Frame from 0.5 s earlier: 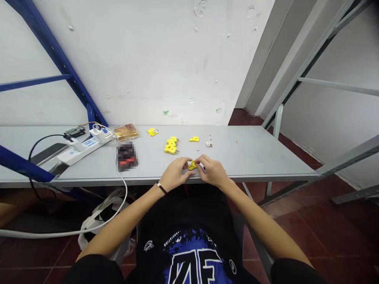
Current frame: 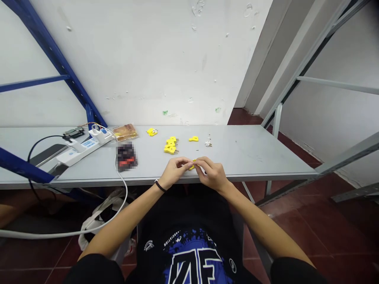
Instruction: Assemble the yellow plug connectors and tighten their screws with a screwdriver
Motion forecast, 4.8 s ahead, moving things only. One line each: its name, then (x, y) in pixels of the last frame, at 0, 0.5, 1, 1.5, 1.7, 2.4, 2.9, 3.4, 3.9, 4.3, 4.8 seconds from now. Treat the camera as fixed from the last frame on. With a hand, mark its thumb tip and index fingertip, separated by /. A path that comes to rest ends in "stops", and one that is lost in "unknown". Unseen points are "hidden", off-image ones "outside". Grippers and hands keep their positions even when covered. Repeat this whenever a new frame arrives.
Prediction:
small red and purple screwdriver: (208, 166) (208, 168) (210, 162) (208, 162) (207, 157) (202, 153) stops
right hand: (198, 166)/(193, 165) (201, 165)/(198, 162) (231, 151)/(226, 158) (227, 153)/(220, 159) (215, 151)/(208, 154) (203, 146)/(203, 151) stops

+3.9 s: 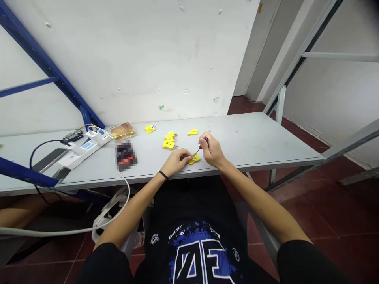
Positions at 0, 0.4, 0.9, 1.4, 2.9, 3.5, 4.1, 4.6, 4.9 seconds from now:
left hand: (192, 157)/(192, 159) (193, 159)/(192, 160) (192, 158)/(193, 160) (192, 158)/(193, 160) (196, 165)/(195, 160) (198, 162)/(196, 161) stops
right hand: (201, 139)/(201, 145) (200, 141)/(200, 146) (200, 140)/(201, 146) (200, 140)/(201, 146) (189, 140)/(194, 145) (189, 142)/(196, 146) (189, 142)/(195, 146) (187, 144)/(193, 145) (195, 138)/(192, 144)

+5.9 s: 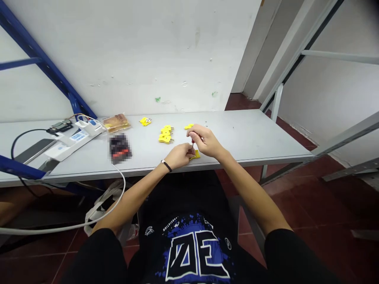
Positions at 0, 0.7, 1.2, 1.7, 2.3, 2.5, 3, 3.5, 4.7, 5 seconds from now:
left hand: (190, 156)/(193, 157) (191, 159)/(193, 159) (191, 158)/(194, 158) (189, 157)/(195, 156) (188, 157)/(196, 156) (188, 157)/(195, 157) (185, 160)/(196, 158) stops
right hand: (190, 133)/(189, 139) (191, 133)/(189, 139) (191, 133)/(188, 139) (192, 138)/(184, 133) (192, 137)/(185, 133) (193, 137)/(185, 133) (191, 137)/(184, 129) (191, 138)/(186, 131) (186, 139)/(187, 135) (189, 139)/(183, 137)

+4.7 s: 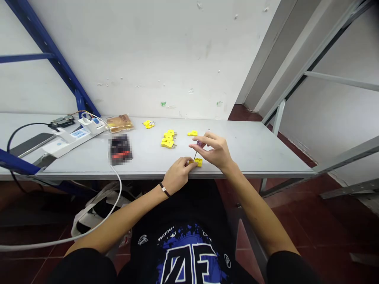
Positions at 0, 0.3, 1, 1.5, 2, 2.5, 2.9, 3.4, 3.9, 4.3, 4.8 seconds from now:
left hand: (185, 168)/(198, 165) (185, 168)/(198, 165) (188, 168)/(199, 165) (189, 167)/(198, 165) (191, 165)/(196, 167) (192, 165)/(193, 162) (190, 161)/(194, 163) (190, 163)/(193, 165) (191, 161)/(190, 168) (192, 162)/(193, 166) (193, 161)/(194, 163)
right hand: (191, 145)/(192, 141) (195, 146)/(188, 143) (196, 149)/(190, 145) (194, 147)/(196, 145) (200, 145)/(192, 138) (194, 142)/(194, 138) stops

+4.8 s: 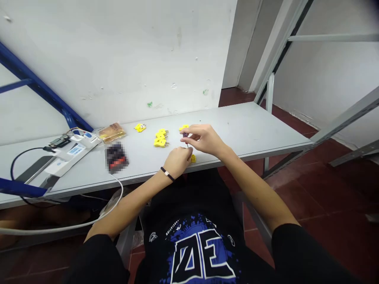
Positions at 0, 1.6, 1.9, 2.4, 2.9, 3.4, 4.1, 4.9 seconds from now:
small red and purple screwdriver: (187, 141) (187, 140) (187, 140) (188, 138) (188, 140) (188, 140) (188, 139) (192, 134)
right hand: (182, 140)/(179, 137) (183, 138)/(180, 136) (183, 138)/(180, 136) (184, 135)/(179, 130) (185, 134)/(181, 131) (182, 132)/(182, 131) (184, 134)/(182, 129) (188, 125)/(190, 117)

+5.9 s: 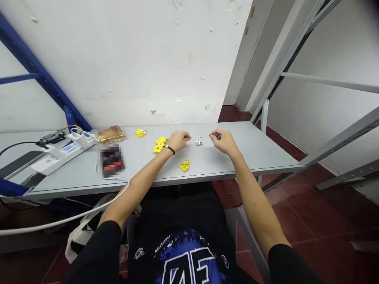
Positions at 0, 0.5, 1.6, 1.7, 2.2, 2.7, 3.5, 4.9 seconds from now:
small red and purple screwdriver: (217, 136) (224, 128) (226, 127) (226, 128) (225, 128) (225, 129) (223, 135) (192, 149)
left hand: (188, 140)/(191, 142) (188, 143)/(190, 145) (199, 142)/(201, 147) (199, 142)/(201, 146) (201, 144)/(200, 146) (199, 145)/(200, 147) (177, 140)/(178, 141) (178, 155)/(179, 158)
right hand: (211, 137)/(210, 139) (221, 130)/(215, 129) (221, 127)/(216, 129) (220, 128)/(216, 130) (219, 128)/(214, 130) (218, 128)/(214, 130) (223, 120)/(218, 117) (196, 147)/(196, 146)

